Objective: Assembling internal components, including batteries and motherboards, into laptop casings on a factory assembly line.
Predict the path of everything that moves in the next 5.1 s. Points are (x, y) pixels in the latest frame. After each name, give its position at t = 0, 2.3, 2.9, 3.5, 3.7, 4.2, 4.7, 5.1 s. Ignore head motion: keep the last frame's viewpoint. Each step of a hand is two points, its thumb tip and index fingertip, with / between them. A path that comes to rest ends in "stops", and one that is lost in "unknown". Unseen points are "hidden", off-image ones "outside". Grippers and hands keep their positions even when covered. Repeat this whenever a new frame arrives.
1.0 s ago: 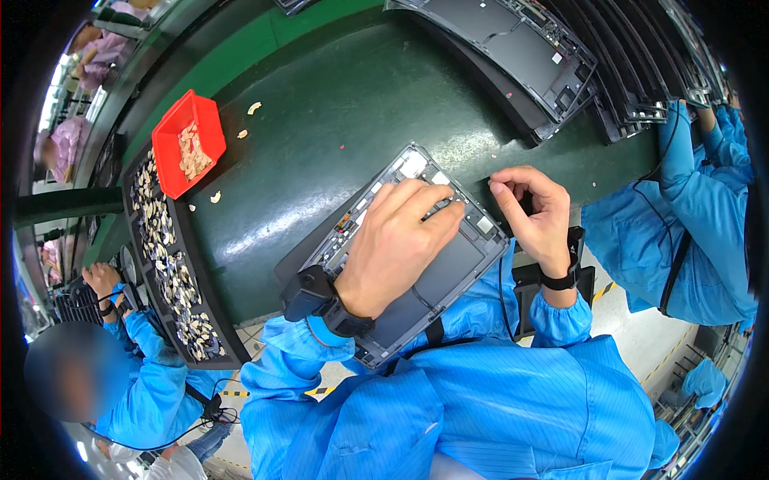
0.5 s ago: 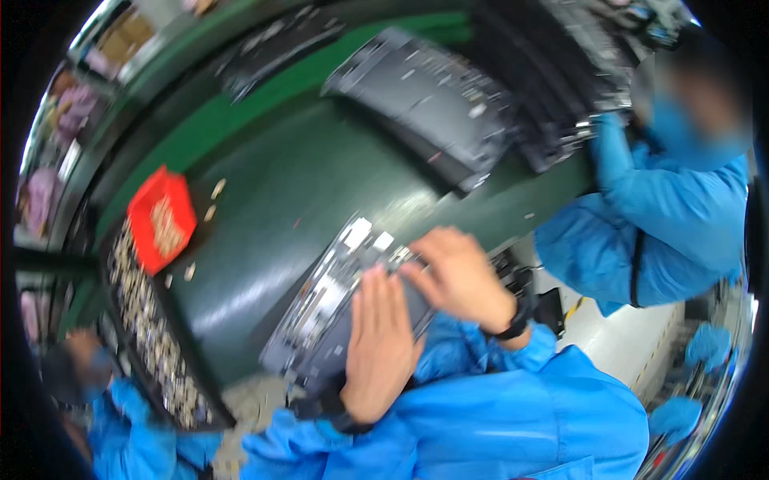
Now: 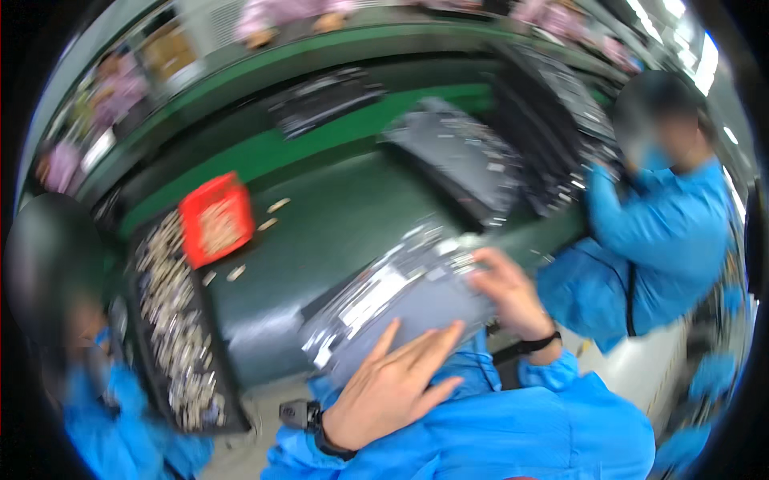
open gray laptop casing: (396, 306) (187, 168) stops
open gray laptop casing: (324, 101) (365, 260) stops
small black flex cable: hidden (176, 354) (380, 261) (378, 239) (380, 241) (383, 256) (366, 246) (365, 253)
left hand: (447, 376)/(447, 322) (187, 329)/(186, 327) (372, 271)/(372, 263) (374, 251)/(369, 229) (371, 250)/(368, 232) (334, 239)/(332, 233) (351, 254)/(348, 241) (359, 260)/(356, 249)
right hand: (472, 277)/(468, 262) (435, 262)/(432, 231) (387, 258)/(377, 245) (387, 256)/(377, 236) (388, 256)/(377, 241) (390, 249)/(377, 243) (382, 252)/(368, 240) (382, 260)/(368, 250)

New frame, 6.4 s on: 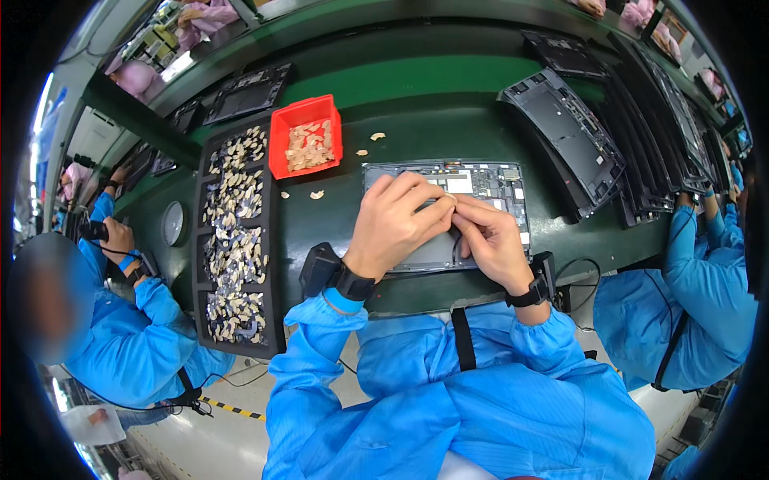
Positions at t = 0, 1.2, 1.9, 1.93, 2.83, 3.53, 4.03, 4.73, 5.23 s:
open gray laptop casing: (445, 216) (445, 216) (452, 269) (452, 269) (451, 266) (452, 263) (451, 263) (450, 269) (469, 266)
small black flex cable: (454, 204) (517, 238) (501, 228) (498, 227) (483, 230) (481, 230) (481, 232) (485, 230) hidden
left hand: (442, 216)/(449, 203) (505, 254)/(498, 243) (468, 277)/(478, 227) (470, 275)/(479, 228) (460, 268)/(469, 236) (459, 268)/(470, 236) (459, 267)/(471, 236) (468, 261)/(475, 231) (508, 250)/(511, 232)
right hand: (456, 220)/(445, 208) (521, 237)/(514, 224) (510, 235)/(510, 226) (506, 232)/(507, 223) (491, 228)/(491, 227) (489, 230)/(489, 228) (488, 230)/(487, 229) (488, 224)/(488, 225) (531, 208)/(535, 197)

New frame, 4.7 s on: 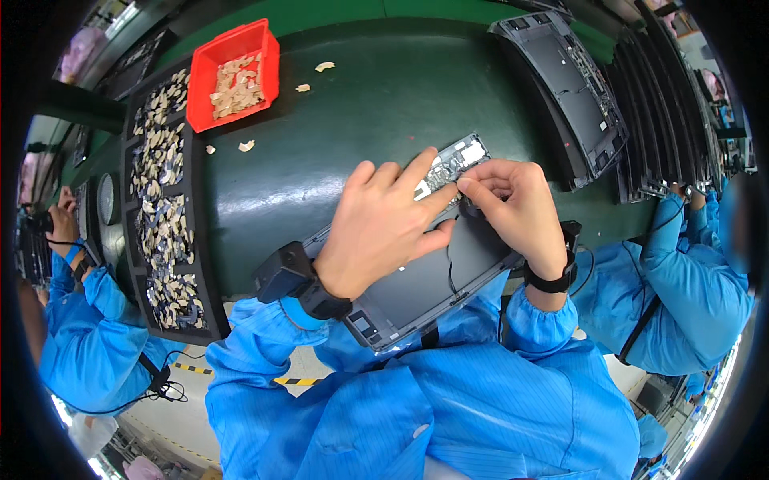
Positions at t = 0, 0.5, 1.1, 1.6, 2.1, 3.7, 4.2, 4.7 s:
open gray laptop casing: (415, 244) (437, 242) (444, 237) (423, 233) (432, 237) outside stops
open gray laptop casing: (599, 1) (599, 1) (599, 1) (599, 1) (599, 1) outside (432, 164) (401, 191)
small black flex cable: hidden hidden hidden hidden hidden hidden (179, 253) (346, 69)
left hand: (437, 225)/(448, 189) (488, 216)/(494, 194) (490, 210)/(492, 200) (487, 284)/(486, 200) (482, 324)/(513, 255) (347, 245)/(339, 236) (175, 232)/(168, 225) (346, 74)/(360, 79)
right hand: (465, 182)/(464, 182) (520, 168)/(526, 155) (517, 183)/(516, 162) (502, 188)/(501, 182) (554, 193)/(551, 166) unknown

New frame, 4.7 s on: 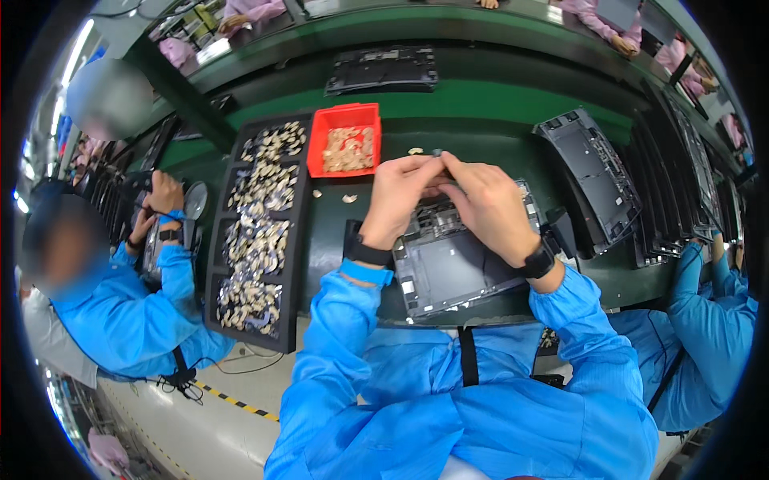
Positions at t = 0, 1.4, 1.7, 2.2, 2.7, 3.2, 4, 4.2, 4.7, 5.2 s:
open gray laptop casing: (466, 252) (466, 252) (466, 252) (466, 252) (466, 252) (466, 252) (474, 250) (473, 294) (471, 305) (474, 304)
small black flex cable: (437, 155) (452, 174) (452, 152) (458, 155) (454, 169) (450, 154) (543, 196) (550, 275) (520, 268) (517, 271)
left hand: (436, 158)/(444, 163) (442, 178)/(444, 171) (343, 128)/(339, 116) (440, 167)/(442, 152) (443, 179)/(448, 167) (409, 148)/(402, 142) (480, 235)/(485, 191) (479, 293)/(492, 250) (487, 298)/(507, 268) (487, 295)/(504, 269)
right hand: (450, 187)/(446, 157) (462, 174)/(448, 175) (466, 161)/(452, 150) (465, 165)/(452, 156) (459, 184)/(449, 171) (467, 176)/(456, 153) (544, 203)/(539, 190) (553, 275)/(556, 266) (526, 271)/(528, 266) (526, 272)/(527, 267)

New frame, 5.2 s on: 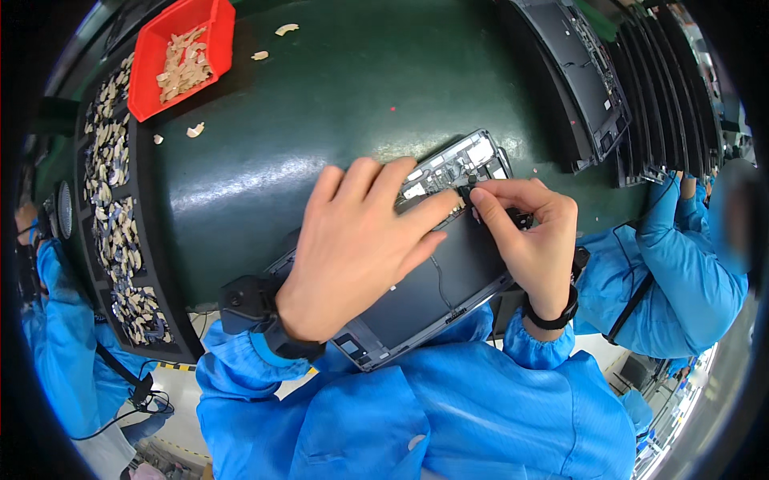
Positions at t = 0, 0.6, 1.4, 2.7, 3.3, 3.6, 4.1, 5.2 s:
open gray laptop casing: (406, 252) (404, 250) (405, 251) (404, 250) (412, 250) (431, 256) (427, 249) (397, 241)
small black flex cable: (466, 193) (462, 194) (469, 189) (459, 197) (485, 183) hidden hidden hidden
left hand: (424, 235)/(446, 195) (423, 241)/(441, 201) (422, 235)/(450, 197) (419, 238)/(443, 202) (442, 223)/(455, 184) (490, 223)/(494, 203) (485, 222)/(493, 207) (441, 308)/(466, 239)
right hand: (481, 195)/(481, 186) (476, 194)/(475, 190) (482, 191)/(483, 184) (469, 202)/(470, 195) (506, 183)/(527, 148) (516, 175)/(529, 154) (522, 173)/(528, 162) (498, 207)/(509, 195)

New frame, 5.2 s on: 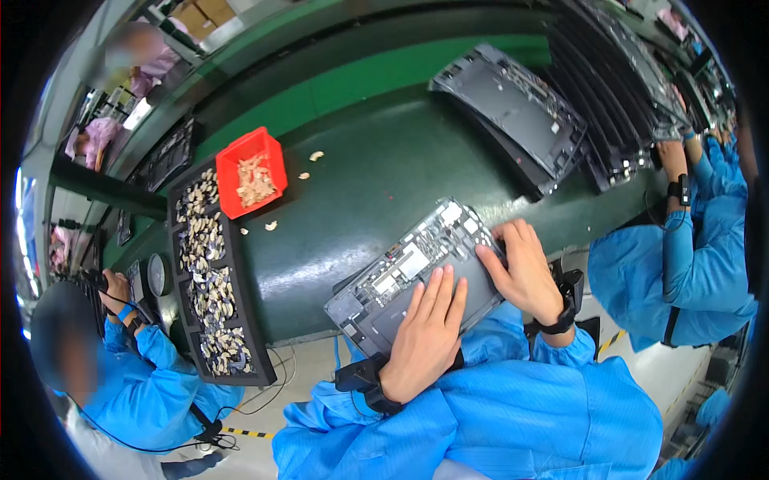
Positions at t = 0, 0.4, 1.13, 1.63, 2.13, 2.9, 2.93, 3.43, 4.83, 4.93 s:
open gray laptop casing: (417, 288) (411, 292) (383, 35) (321, 58) stops
open gray laptop casing: (513, 110) (513, 110) (513, 110) (499, 103) (476, 143) (383, 240) stops
left hand: (463, 337)/(465, 277) (433, 341)/(470, 315) (377, 295)/(375, 279) (371, 299)/(364, 306) (349, 308)/(345, 301) (238, 278)/(232, 275) (239, 279)/(233, 275) (237, 293)/(216, 279) (188, 257)/(188, 250) (190, 253)/(189, 246)
right hand: (487, 248)/(496, 237) (481, 270)/(482, 255) (429, 14)/(424, 25) (490, 55)/(516, 64) (440, 47)/(447, 57) (426, 291)/(422, 285) (433, 292)/(429, 287) (391, 308)/(385, 307) (335, 303)/(317, 286) (309, 288)/(289, 261)

